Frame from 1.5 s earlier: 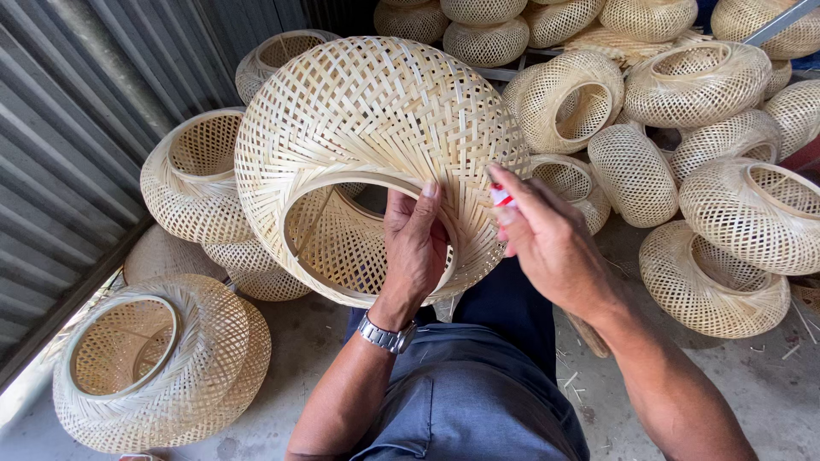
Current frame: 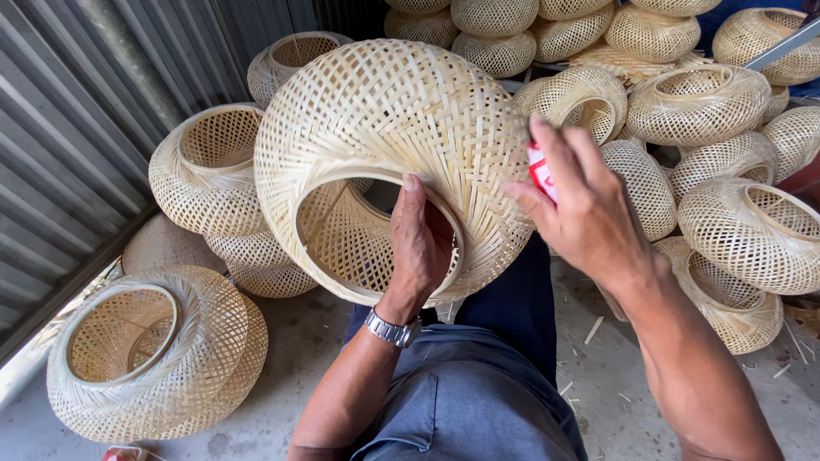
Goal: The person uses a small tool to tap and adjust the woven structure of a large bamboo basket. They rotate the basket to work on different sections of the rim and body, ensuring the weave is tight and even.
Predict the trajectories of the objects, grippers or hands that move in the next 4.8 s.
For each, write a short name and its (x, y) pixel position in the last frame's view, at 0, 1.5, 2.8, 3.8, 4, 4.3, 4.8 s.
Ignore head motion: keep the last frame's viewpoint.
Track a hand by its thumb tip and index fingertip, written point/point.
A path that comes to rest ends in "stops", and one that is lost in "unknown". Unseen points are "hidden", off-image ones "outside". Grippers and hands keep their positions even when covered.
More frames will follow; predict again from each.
large woven bamboo basket: (395, 169) (414, 173) (455, 100) (435, 109) (427, 115) (418, 122) (424, 121)
long-handled knife with red and white wrap: (573, 224) (585, 236) (586, 198) (564, 164) (555, 175) (576, 166) (583, 139)
left hand: (408, 183)/(433, 166) (443, 163)/(416, 128) (476, 137)/(462, 101) (489, 154)/(477, 145) (483, 164)/(472, 154) (474, 170)/(463, 162) (470, 169)/(461, 155)
right hand: (504, 190)/(535, 123) (544, 212)/(539, 166) (545, 185)/(569, 148) (522, 178)/(552, 125) (515, 190)/(546, 133) (532, 177)/(527, 135) (512, 160)/(500, 100)

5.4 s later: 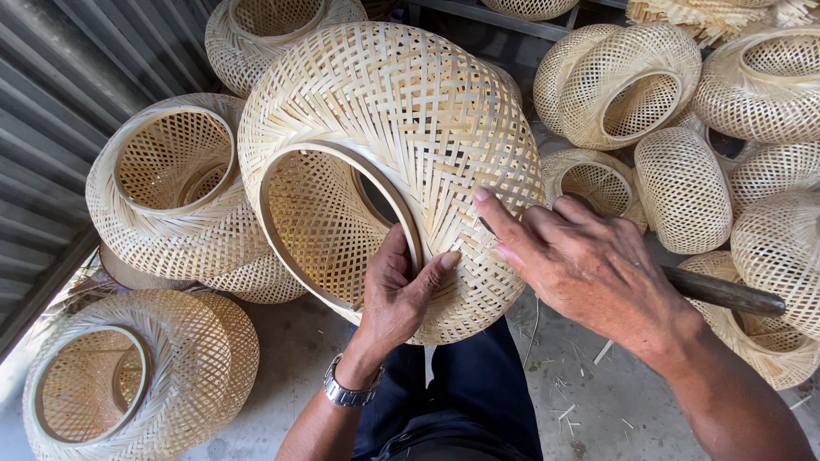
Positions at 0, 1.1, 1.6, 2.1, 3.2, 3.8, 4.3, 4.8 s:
large woven bamboo basket: (391, 181) (395, 185) (397, 189) (391, 190) (378, 191) (394, 183) (409, 166) (411, 181)
long-handled knife with red and white wrap: (615, 262) (636, 245) (627, 231) (608, 236) (598, 225) (584, 248) (640, 255) (629, 250)
left hand: (451, 258)/(442, 224) (448, 261)/(440, 231) (446, 260)/(440, 227) (439, 263)/(432, 229) (442, 276)/(432, 244) (391, 187)/(384, 144) (379, 179)/(374, 134) (383, 179)/(380, 137)
right hand: (505, 260)/(484, 196) (527, 254)/(504, 180) (537, 222)/(479, 209) (537, 229)/(553, 145) (543, 198)/(572, 130) (522, 234)/(545, 165) (523, 262)/(504, 183) (519, 243)/(480, 214)

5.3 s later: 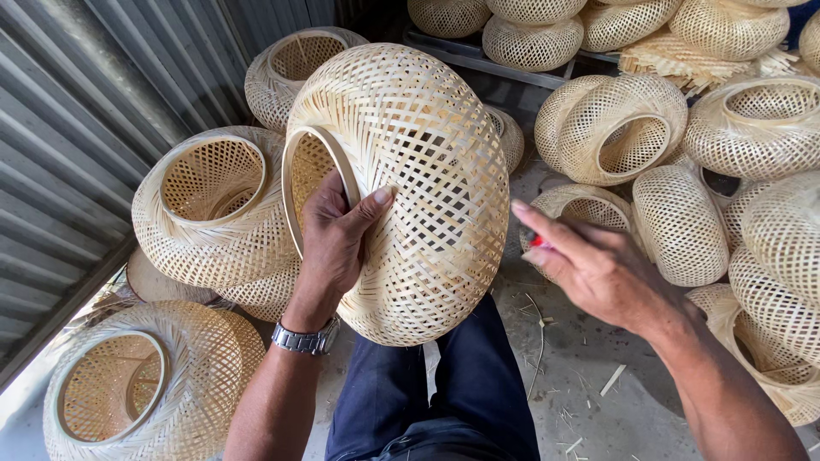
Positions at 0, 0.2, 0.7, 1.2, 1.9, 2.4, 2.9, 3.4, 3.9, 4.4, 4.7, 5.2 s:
large woven bamboo basket: (397, 193) (400, 193) (405, 198) (402, 194) (381, 189) (376, 187) (386, 195) (417, 209) (420, 211) (417, 213) stops
long-handled knife with red and white wrap: (596, 269) (593, 265) (589, 264) (592, 245) (544, 284) (568, 272) (551, 262) (550, 248) (546, 254) (569, 246) (551, 257) (544, 258)
left hand: (385, 192)/(380, 166) (389, 197)/(386, 165) (397, 199)/(394, 172) (393, 202)/(388, 176) (392, 210)/(377, 182) (367, 212)/(354, 182) (364, 230)/(355, 195) (379, 216)/(385, 180) (382, 216)/(389, 182) (377, 224)/(382, 187) (380, 229)/(385, 190) (374, 230)/(381, 193)
right hand: (529, 260)/(521, 207) (514, 271)/(497, 203) (503, 278)/(472, 225) (542, 217)/(545, 160) (474, 260)/(466, 220) (539, 221)/(546, 173) (491, 248)/(501, 194) (490, 261)/(463, 217) (490, 270)/(455, 220) (500, 253)/(496, 183) (490, 255)/(473, 199) (484, 255)/(477, 193)

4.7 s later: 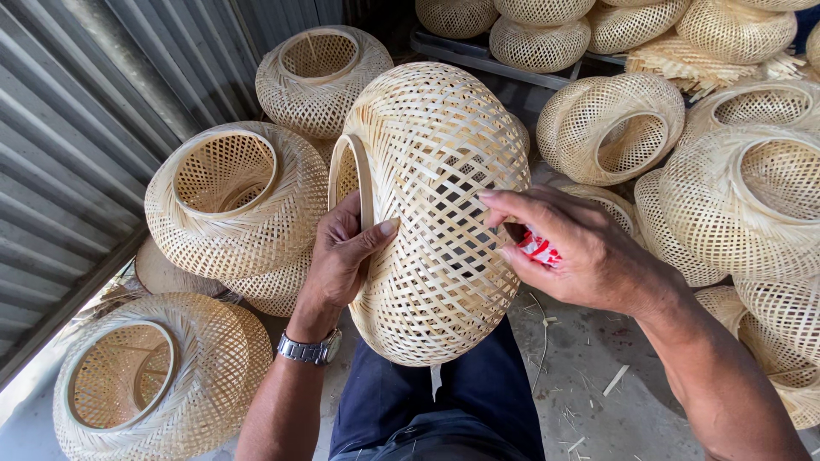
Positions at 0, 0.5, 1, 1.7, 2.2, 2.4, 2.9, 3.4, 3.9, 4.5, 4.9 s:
large woven bamboo basket: (429, 213) (425, 212) (423, 194) (423, 202) (402, 188) (399, 191) (411, 195) (430, 212) (433, 213) (427, 214) (440, 216)
long-handled knife with red and white wrap: (561, 251) (554, 253) (568, 251) (573, 265) (545, 268) (537, 270) (552, 275) (557, 256) (546, 268) (571, 258) (585, 245)
left hand: (392, 225)/(397, 187) (387, 226)/(393, 190) (393, 239)/(390, 214) (360, 206)/(364, 181) (384, 209)/(371, 172) (385, 211)/(372, 176) (389, 209)/(381, 175) (406, 199)/(410, 169) (407, 202)/(411, 169) (395, 203)/(400, 171) (392, 205)/(398, 185)
right hand: (501, 250)/(486, 194) (494, 251)/(489, 189) (521, 231)/(522, 179) (528, 265)/(529, 190) (498, 250)/(511, 201) (487, 255)/(503, 205) (498, 261)/(510, 212) (502, 272)/(487, 204) (492, 287)/(460, 223) (494, 275)/(487, 196) (513, 281)/(512, 180)

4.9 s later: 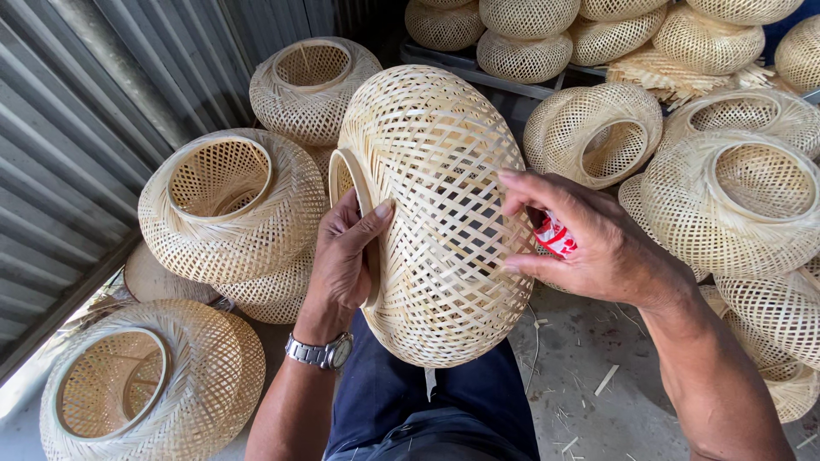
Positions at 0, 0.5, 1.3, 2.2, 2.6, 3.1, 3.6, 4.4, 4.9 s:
large woven bamboo basket: (432, 215) (424, 203) (432, 212) (427, 207) (425, 214) (426, 213) (420, 208) (400, 196) (408, 196)
long-handled knife with red and white wrap: (570, 239) (563, 252) (564, 255) (564, 254) (540, 262) (527, 271) (572, 254) (539, 254) (564, 244)
left hand: (386, 205)/(391, 185) (392, 215)/(389, 177) (389, 218)/(394, 189) (379, 215)/(381, 183) (397, 214)/(399, 182) (399, 215)/(402, 184) (396, 218)/(396, 185) (410, 237)/(395, 202) (417, 243)/(402, 206)
right hand: (504, 276)/(501, 178) (498, 253)/(503, 186) (504, 262)/(498, 202) (502, 258)/(514, 187) (486, 277)/(468, 209) (480, 282)/(453, 219) (505, 247)/(517, 183) (482, 234)/(494, 196) (510, 226)/(521, 167)

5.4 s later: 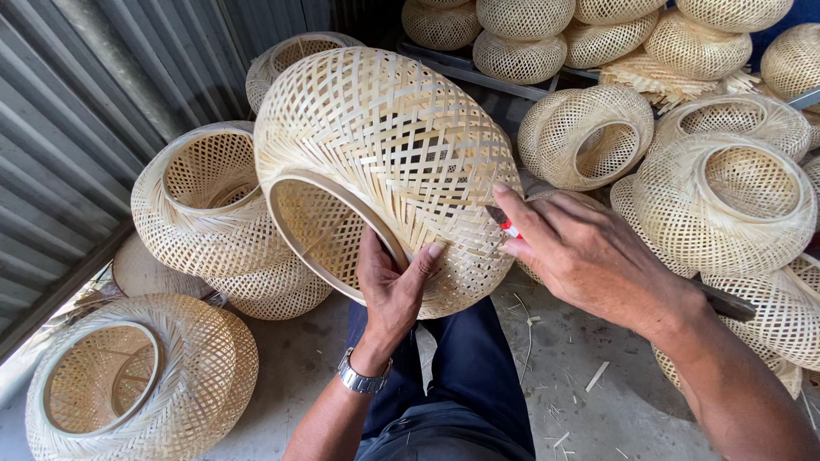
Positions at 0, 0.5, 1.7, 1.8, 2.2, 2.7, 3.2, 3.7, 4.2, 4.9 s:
large woven bamboo basket: (388, 181) (383, 184) (377, 185) (378, 186) (376, 186) (363, 186) (355, 204) (354, 208) (347, 209) (338, 213)
long-handled knife with red and white wrap: (605, 259) (591, 262) (586, 258) (587, 259) (631, 245) (571, 245) (537, 250) (538, 248) (536, 245) (530, 243)
left hand: (436, 247)/(402, 208) (437, 251)/(402, 214) (424, 249)/(387, 214) (424, 249)/(389, 216) (437, 252)/(397, 215) (423, 244)/(381, 214) (372, 284)/(364, 255) (419, 251)/(426, 235) (449, 243)/(457, 228) (445, 248)/(451, 233)
right hand: (511, 255)/(502, 189) (511, 249)/(484, 202) (491, 251)/(474, 181) (490, 249)/(472, 180) (519, 238)/(464, 172) (495, 233)/(502, 163) (461, 261)/(492, 157) (464, 263)/(494, 156) (463, 269)/(491, 158) (458, 270)/(487, 159)

